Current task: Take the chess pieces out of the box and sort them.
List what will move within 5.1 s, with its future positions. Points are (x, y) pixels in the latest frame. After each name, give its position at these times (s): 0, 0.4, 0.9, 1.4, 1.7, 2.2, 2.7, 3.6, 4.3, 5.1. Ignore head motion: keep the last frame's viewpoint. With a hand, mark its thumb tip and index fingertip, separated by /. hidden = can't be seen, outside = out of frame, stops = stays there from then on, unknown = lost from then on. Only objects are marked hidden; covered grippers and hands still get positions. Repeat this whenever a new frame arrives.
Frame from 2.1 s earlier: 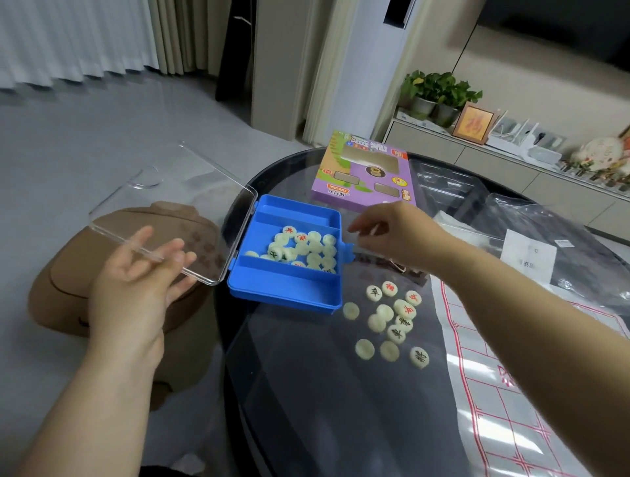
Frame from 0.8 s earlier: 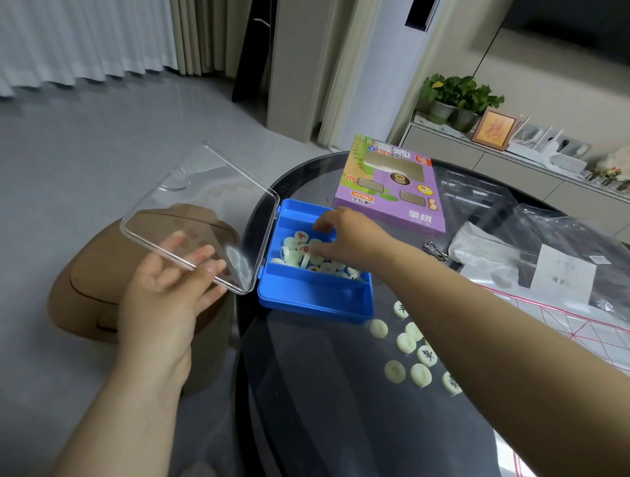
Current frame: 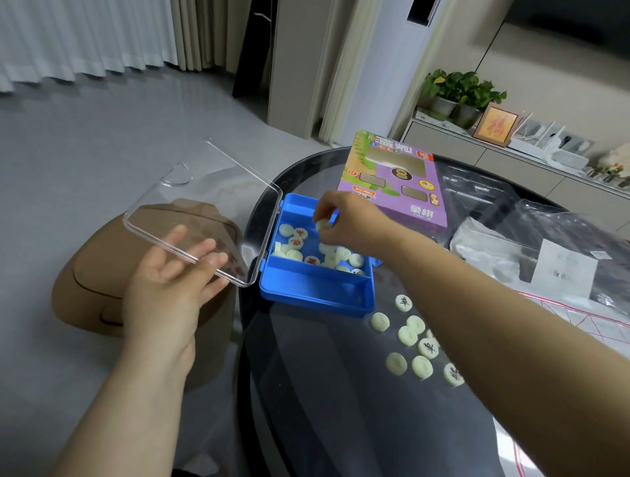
round white chess piece: (323, 226) (402, 271) (384, 275) stops
round white chess piece: hidden hidden hidden (314, 243) (353, 237) (401, 286) (401, 286) (401, 286) (401, 286) hidden
round white chess piece: hidden hidden hidden hidden hidden hidden (328, 249) (402, 283) (382, 291) (382, 291)
round white chess piece: hidden hidden hidden hidden hidden hidden hidden (346, 247) (344, 244) (400, 281)
right hand: (319, 224)/(310, 217) (395, 271)/(396, 269) (327, 256)/(312, 236) (313, 245)/(299, 229) (345, 238)/(344, 233) (359, 253)/(345, 234) (327, 252)/(314, 239) (402, 284)/(392, 274) (340, 239)/(332, 234) (357, 243)/(348, 230)

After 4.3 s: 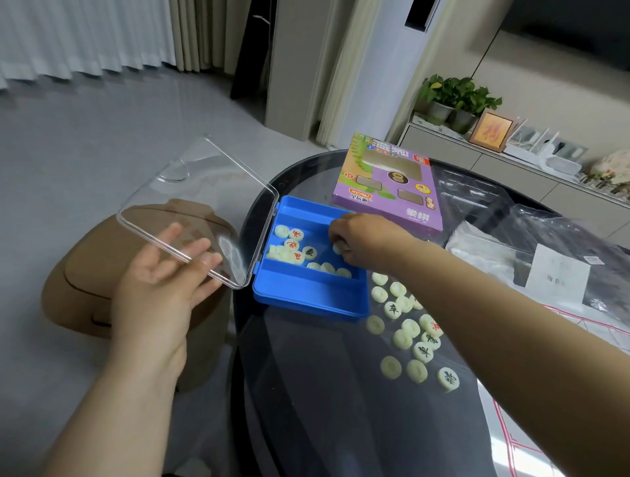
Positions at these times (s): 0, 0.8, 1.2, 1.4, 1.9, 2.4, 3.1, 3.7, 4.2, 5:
round white chess piece: (340, 247) (395, 285) hidden hidden hidden hidden hidden hidden hidden hidden
round white chess piece: (310, 253) (310, 253) (310, 253) (311, 252) (316, 245) (327, 246) (391, 293) hidden hidden hidden
round white chess piece: hidden hidden hidden hidden hidden hidden hidden hidden (347, 272) (344, 251)
right hand: (336, 242)/(328, 237) (353, 246)/(344, 233) (300, 261)/(289, 237) (304, 245)/(294, 238) (304, 256)/(298, 241) (315, 259)/(305, 244) (361, 271)/(355, 258) (327, 253)/(315, 254) (381, 305)/(374, 296) (324, 242)/(305, 217)

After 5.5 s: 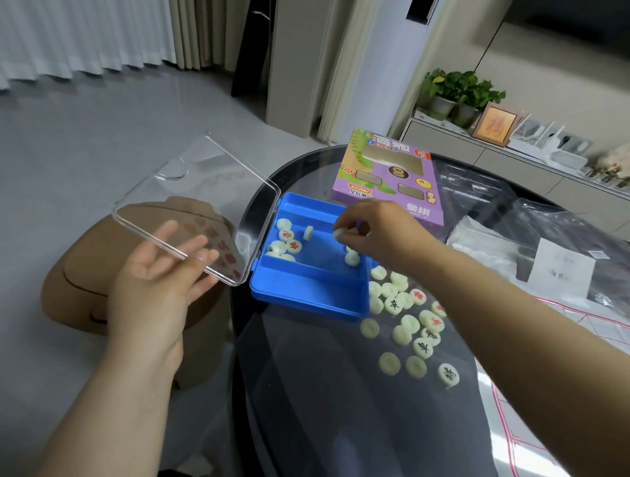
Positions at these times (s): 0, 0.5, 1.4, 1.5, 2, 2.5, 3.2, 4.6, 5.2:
blue plastic box with clear hinged lid: (305, 254) (305, 251) (302, 252) (303, 253) (299, 249) (289, 245) (300, 252) stops
round white chess piece: (341, 234) (401, 280) hidden hidden hidden hidden hidden hidden hidden
round white chess piece with red character: hidden (293, 245) (292, 241) (297, 242) (402, 277) hidden hidden hidden hidden
round white chess piece: hidden hidden hidden hidden (347, 254) (347, 254) (347, 254) (349, 254) (393, 256)
left hand: (205, 247)/(176, 208) (205, 246)/(170, 209) (209, 244)/(174, 207) (208, 245)/(177, 206) (198, 243)/(167, 207) (182, 244)/(153, 207) (193, 245)/(166, 208) (200, 245)/(169, 205) (193, 245)/(162, 209)
right hand: (334, 228)/(330, 225) (388, 286)/(381, 269) (287, 241)/(281, 223) (291, 243)/(286, 230) (391, 279)/(380, 269) (356, 279)/(347, 257) (374, 268)/(372, 251) (344, 255)/(335, 248) (391, 238)/(388, 232)

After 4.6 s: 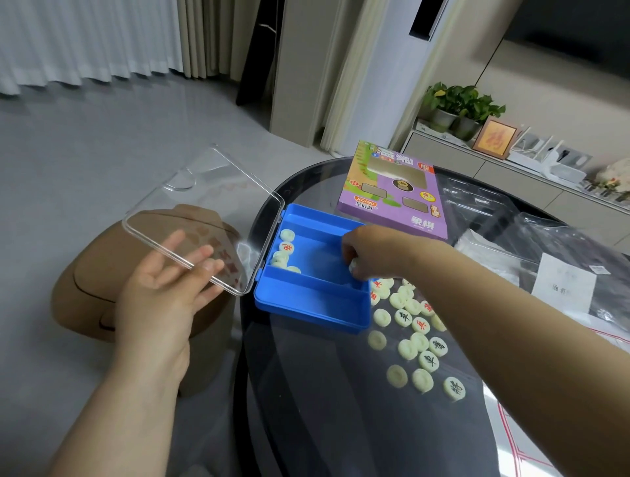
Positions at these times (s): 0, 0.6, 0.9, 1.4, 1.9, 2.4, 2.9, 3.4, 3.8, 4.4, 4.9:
round white chess piece: (355, 267) (398, 269) hidden hidden hidden hidden hidden hidden hidden hidden hidden
round white chess piece with red character: (286, 248) (286, 248) (286, 248) (286, 248) (286, 248) (292, 257) (315, 245) (414, 296) hidden hidden hidden
right hand: (350, 267)/(341, 260) (397, 251)/(393, 245) (374, 259)/(367, 248) (312, 235)/(294, 227) (288, 259)/(274, 243) (288, 254)/(291, 248) (310, 245)/(313, 237) (397, 301)/(391, 280) (311, 252)/(291, 246) (263, 259)/(268, 244) (270, 270)/(276, 265)

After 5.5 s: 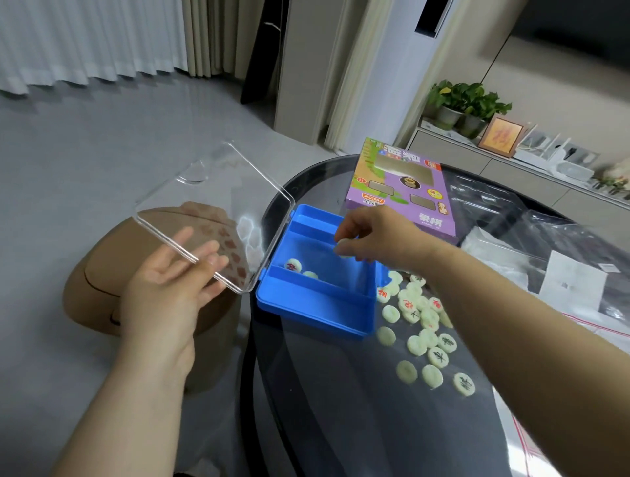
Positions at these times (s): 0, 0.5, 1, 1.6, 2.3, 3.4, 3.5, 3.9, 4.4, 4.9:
blue plastic box with clear hinged lid: (314, 269) (318, 267) (314, 265) (310, 263) (311, 267) (300, 261) (300, 261) (300, 261) (302, 261) (315, 235)
round white chess piece: (293, 266) (293, 266) (293, 266) (320, 264) (296, 253) hidden hidden hidden hidden hidden
round white chess piece: (310, 275) (310, 275) (310, 275) (310, 275) (310, 275) (310, 275) (303, 266) (316, 259) (396, 312) hidden
left hand: (215, 250)/(190, 214) (215, 249)/(192, 216) (217, 249)/(192, 214) (217, 249)/(190, 212) (209, 251)/(186, 217) (195, 248)/(169, 214) (195, 246)/(170, 213) (194, 248)/(171, 215) (181, 243)/(162, 216) (190, 243)/(188, 231)
right hand: (330, 246)/(336, 245) (388, 286)/(384, 282) (301, 254)/(287, 239) (314, 265)/(299, 252) (294, 255)/(291, 242) (299, 265)/(281, 252) (298, 263)/(284, 257) (308, 257)/(296, 247) (389, 306)/(372, 302) (367, 254)/(388, 222)

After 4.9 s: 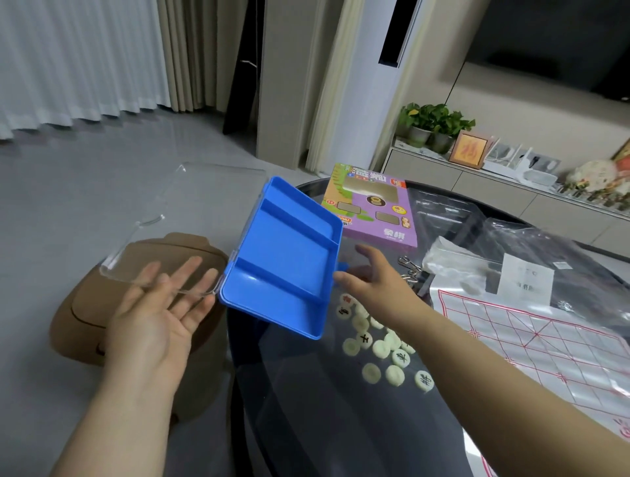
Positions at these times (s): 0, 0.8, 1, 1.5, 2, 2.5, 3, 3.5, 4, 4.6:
blue plastic box with clear hinged lid: (279, 256) (414, 231) (451, 233) (468, 218) (458, 226) stops
left hand: (168, 271)/(164, 261) (320, 199)/(299, 182) (381, 202)/(379, 193) (399, 205)/(395, 197) (391, 210)/(377, 219) (382, 218)/(377, 217) (359, 289)/(367, 287) (375, 323)/(367, 290) (345, 356)/(343, 348) (390, 363)/(372, 341)
right hand: (329, 269)/(349, 239) (466, 253)/(463, 250) (504, 241)/(505, 236) (512, 228)/(512, 225) (493, 243)/(492, 226) (503, 243)/(497, 234) (459, 297)/(444, 289) (409, 309)/(399, 295) (361, 335)/(362, 324) (383, 328)/(373, 320)

